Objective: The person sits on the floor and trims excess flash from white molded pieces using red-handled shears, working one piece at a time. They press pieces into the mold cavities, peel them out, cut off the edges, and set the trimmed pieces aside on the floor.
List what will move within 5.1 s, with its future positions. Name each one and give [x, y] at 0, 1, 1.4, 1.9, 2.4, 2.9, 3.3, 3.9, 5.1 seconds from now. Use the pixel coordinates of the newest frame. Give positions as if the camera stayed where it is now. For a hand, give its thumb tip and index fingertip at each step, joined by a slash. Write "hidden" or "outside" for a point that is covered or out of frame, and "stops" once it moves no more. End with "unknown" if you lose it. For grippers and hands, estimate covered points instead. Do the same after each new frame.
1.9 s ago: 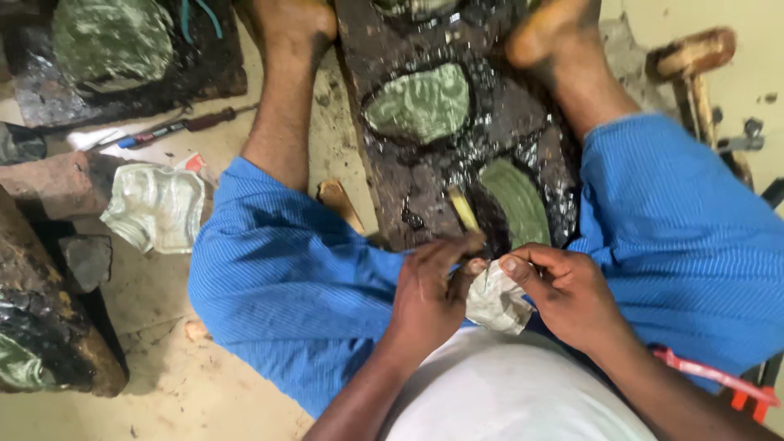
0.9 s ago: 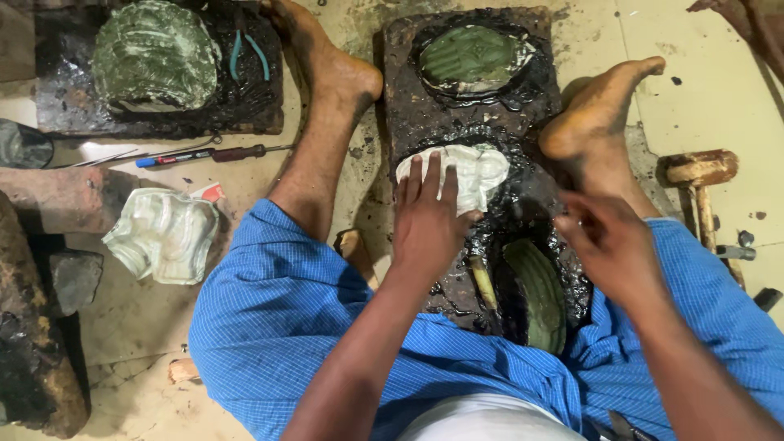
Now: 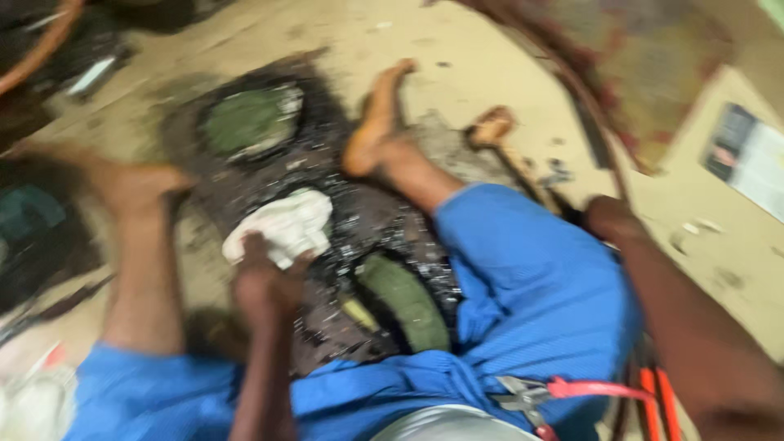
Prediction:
white embossed molded piece: [282, 228] [357, 197] [362, 193] [352, 196] [352, 195] [346, 202] [345, 199] [341, 203] [349, 198]
metal hammer with dark handle: [566, 202] [270, 209] [308, 221] [293, 252] [309, 221] [310, 249] [323, 223] [319, 247] [277, 256]
left hand: [308, 258]/[247, 234] [377, 218]/[337, 205] [380, 213]/[346, 200] [382, 219]/[352, 208] [380, 219]/[357, 210] [375, 221]/[355, 216] [370, 221]/[353, 217] [365, 220]/[345, 214] [369, 215]/[330, 197]
right hand: [583, 209]/[586, 213] [421, 216]/[423, 171] [428, 202]/[419, 178] [408, 230]/[399, 196] [440, 213]/[440, 175] [435, 231]/[425, 196] [422, 231]/[415, 196] [426, 238]/[416, 204] [400, 229]/[384, 197]

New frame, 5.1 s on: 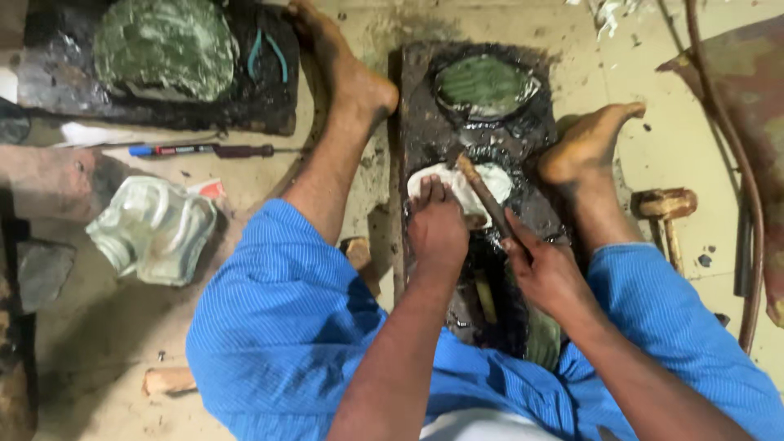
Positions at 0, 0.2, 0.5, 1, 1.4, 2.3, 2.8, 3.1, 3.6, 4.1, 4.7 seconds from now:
white embossed molded piece: [461, 190] [459, 189] [460, 189] [459, 189] [458, 188] [453, 188] [453, 189] [447, 189] [441, 185] [426, 186] [428, 187]
metal hammer with dark handle: [486, 202] [483, 203] [497, 194] [501, 194] [494, 194] [488, 201] [493, 195] [498, 207] [543, 209] [529, 213] [500, 206]
left hand: [469, 214]/[444, 181] [474, 219]/[446, 185] [474, 217]/[443, 183] [474, 221]/[439, 184] [468, 217]/[444, 193] [464, 217]/[438, 188] [467, 220]/[435, 187] [466, 218]/[432, 185] [455, 213]/[444, 163] [441, 213]/[438, 170] [442, 212]/[439, 169]
right hand: [509, 241]/[511, 206] [505, 243]/[509, 206] [505, 245]/[512, 210] [508, 242]/[513, 209] [505, 243]/[509, 208] [503, 243]/[508, 208] [503, 244]/[509, 209] [513, 246]/[521, 214] [546, 255]/[551, 228] [526, 256]/[531, 230] [515, 246]/[517, 218]

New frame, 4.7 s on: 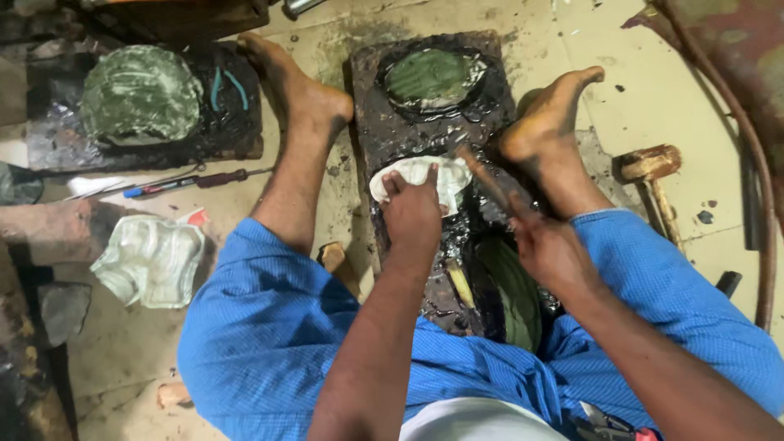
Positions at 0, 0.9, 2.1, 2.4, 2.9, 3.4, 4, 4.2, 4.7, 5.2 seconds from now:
white embossed molded piece: [423, 183] [441, 185] [499, 293] [499, 332] [495, 345] [492, 309] [481, 317] [474, 320] stops
metal hammer with dark handle: [494, 190] [720, 179] [702, 202] stops
left hand: [441, 205]/[431, 164] [415, 188]/[389, 166] [472, 275]/[478, 258] [474, 315]/[479, 306] [477, 319]/[482, 306] [454, 318]/[464, 299] [452, 335]/[449, 284] [459, 350]/[446, 285] [465, 352]/[453, 287] [462, 350]/[455, 290]
right hand: [516, 228]/[513, 199] [523, 102]/[539, 74] [539, 274]/[529, 270] [523, 316]/[520, 315] [525, 319]/[516, 315] [550, 304]/[535, 299] [533, 323]/[518, 316] [524, 328]/[508, 320] [519, 330]/[502, 319] [519, 328]/[501, 320]

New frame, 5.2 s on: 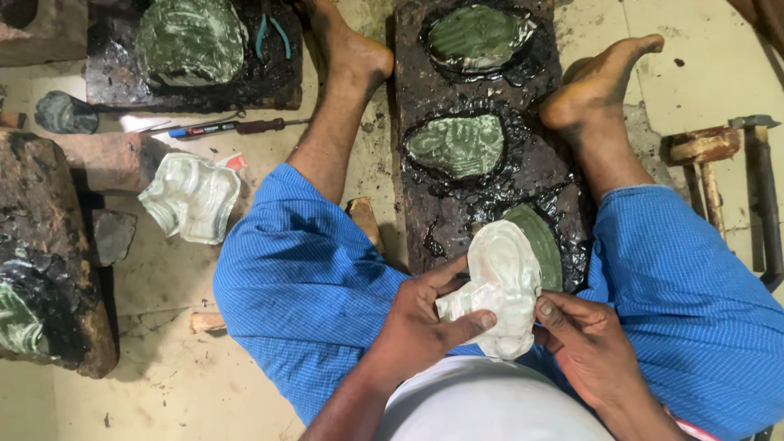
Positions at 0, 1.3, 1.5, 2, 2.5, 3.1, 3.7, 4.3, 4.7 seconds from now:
white embossed molded piece: [497, 290] [496, 296] [494, 296] [492, 291] [483, 283] [466, 294] [485, 280] [484, 264] [471, 192]
left hand: [491, 319]/[488, 261] [473, 294]/[480, 260] [473, 297]/[477, 257] [468, 308]/[468, 254] [452, 306]/[457, 251] [453, 306]/[460, 236] [454, 298]/[454, 244] [455, 301]/[448, 252] [460, 253]/[453, 221]
right hand: [546, 309]/[528, 299] [554, 311]/[537, 297] [552, 313]/[533, 297] [551, 320]/[531, 301] [538, 372]/[530, 333] [521, 388]/[516, 347] [547, 363]/[541, 330] [556, 294]/[545, 281] [519, 161]/[514, 159]

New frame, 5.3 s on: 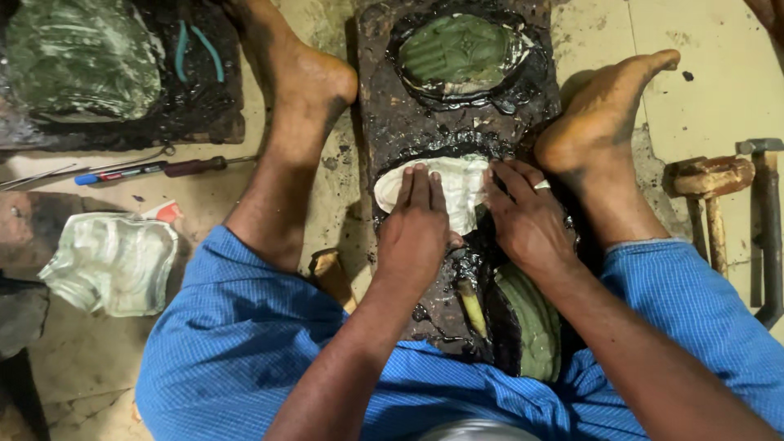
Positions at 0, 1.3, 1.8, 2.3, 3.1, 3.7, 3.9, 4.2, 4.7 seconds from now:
white embossed molded piece: [441, 190] [433, 169] [440, 253] [442, 275] [500, 270] [504, 279] [505, 286] [504, 290] [468, 268]
left hand: [451, 230]/[432, 172] [439, 216]/[430, 155] [461, 296]/[395, 202] [474, 342]/[383, 203] [481, 270]/[496, 216] [489, 272]/[492, 214] [493, 267]/[501, 232] [487, 262]/[505, 245] [458, 244]/[453, 216]
right hand: [497, 205]/[487, 177] [463, 163]/[471, 149] [507, 299]/[503, 299] [507, 331]/[513, 334] [523, 342]/[501, 354] [499, 358]/[486, 343] [496, 362]/[483, 348] [495, 364]/[476, 347] [502, 347]/[474, 326]

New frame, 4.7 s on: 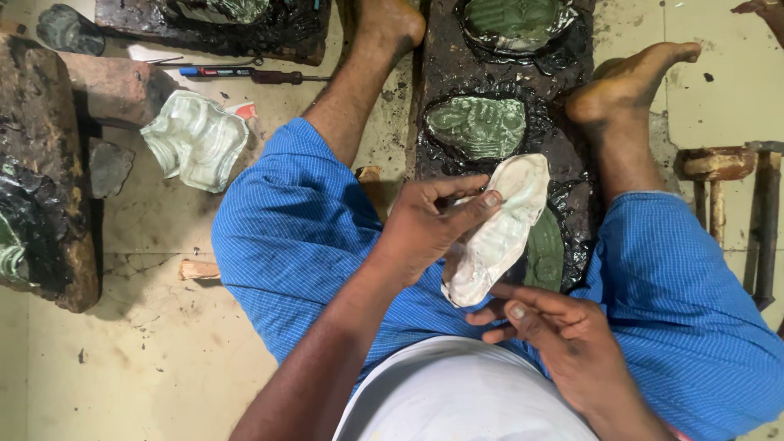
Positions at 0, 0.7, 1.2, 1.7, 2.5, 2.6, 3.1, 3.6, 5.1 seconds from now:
white embossed molded piece: [497, 230] [489, 250] [505, 252] [541, 183] [530, 193] [525, 195] [513, 192] [508, 196] [495, 195]
red-handled shears: [654, 421] [654, 421] [654, 426] [567, 325] [560, 323] [554, 321] [541, 317] [535, 321] [516, 318]
left hand: [495, 203]/[490, 186] [505, 223]/[497, 226] [520, 212]/[484, 213] [556, 134]/[509, 134] [539, 143]/[502, 140] [533, 146]/[497, 143] [522, 147]/[487, 139] [517, 152]/[482, 147] [502, 151]/[471, 145]
right hand: [515, 309]/[491, 291] outside outside [538, 389]/[526, 347] [505, 382]/[494, 333] [499, 379]/[488, 326] [485, 376]/[476, 329] [481, 381]/[470, 325] [466, 380]/[463, 334]

